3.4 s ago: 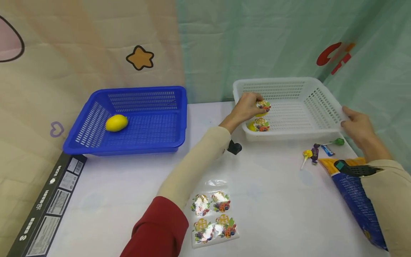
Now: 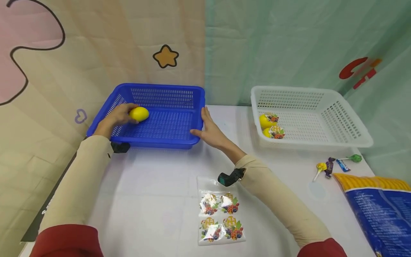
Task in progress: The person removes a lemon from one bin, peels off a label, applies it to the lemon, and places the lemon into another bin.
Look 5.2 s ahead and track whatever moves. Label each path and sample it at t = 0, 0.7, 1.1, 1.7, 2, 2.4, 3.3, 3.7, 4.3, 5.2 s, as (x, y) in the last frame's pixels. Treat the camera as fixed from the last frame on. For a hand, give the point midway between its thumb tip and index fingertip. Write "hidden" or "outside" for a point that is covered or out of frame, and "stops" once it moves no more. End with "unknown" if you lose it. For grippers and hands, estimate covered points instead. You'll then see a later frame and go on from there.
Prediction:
yellow lemon: (139, 114) (137, 109) (159, 112) (202, 128) (217, 132) (228, 135) (225, 154) (224, 154) (226, 157) hidden
sheet of fruit stickers: (220, 211) (220, 211) (220, 211) (220, 211) (220, 211) (220, 211) (220, 211) (220, 211) (220, 206) (225, 175)
fruit-print sticker: (209, 204) (209, 204) (209, 204) (209, 204) (209, 204) (209, 204) (209, 204) (209, 204) (209, 204) (214, 170)
left hand: (134, 115) (133, 108) (155, 113) (197, 128) (212, 132) (223, 136) (221, 154) (220, 154) (221, 156) (222, 151)
right hand: (195, 118) (195, 118) (198, 119) (205, 126) (217, 129) (228, 135) (224, 153) (228, 151) (226, 181) (231, 167)

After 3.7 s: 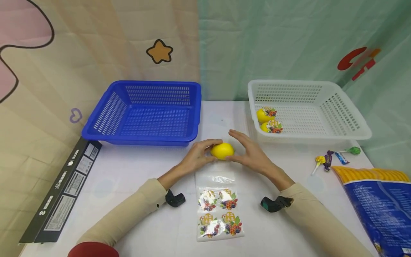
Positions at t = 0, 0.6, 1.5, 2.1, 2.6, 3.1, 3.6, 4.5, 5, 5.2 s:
sheet of fruit stickers: (220, 206) (219, 203) (223, 172) (229, 164) (231, 164) (232, 192) (229, 211) stops
fruit-print sticker: (208, 200) (208, 200) (212, 168) (218, 159) (221, 157) (219, 143) (218, 143) (223, 148) stops
left hand: (218, 151) (218, 154) (220, 148) (216, 151) (218, 151) (212, 140) (211, 139) (216, 143) stops
right hand: (225, 147) (224, 178) (229, 164) (232, 167) (234, 164) (235, 190) (253, 196) (219, 157) (217, 151) (216, 150)

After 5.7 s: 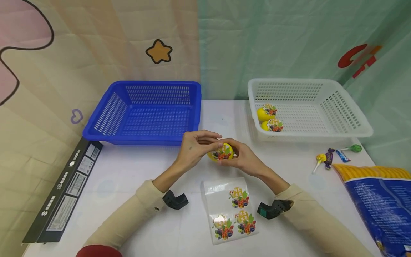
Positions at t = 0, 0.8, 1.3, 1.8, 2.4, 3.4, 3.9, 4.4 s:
yellow lemon: (221, 153) (222, 152) (224, 153) (228, 148) (229, 147) (225, 141) (259, 118) (293, 112)
fruit-print sticker: (222, 152) (221, 153) (223, 154) (228, 149) (230, 147) (226, 140) (260, 117) (294, 109)
left hand: (220, 142) (222, 143) (224, 148) (227, 150) (229, 148) (225, 141) (260, 118) (295, 107)
right hand: (216, 153) (217, 154) (218, 153) (222, 150) (226, 149) (357, 106) unknown

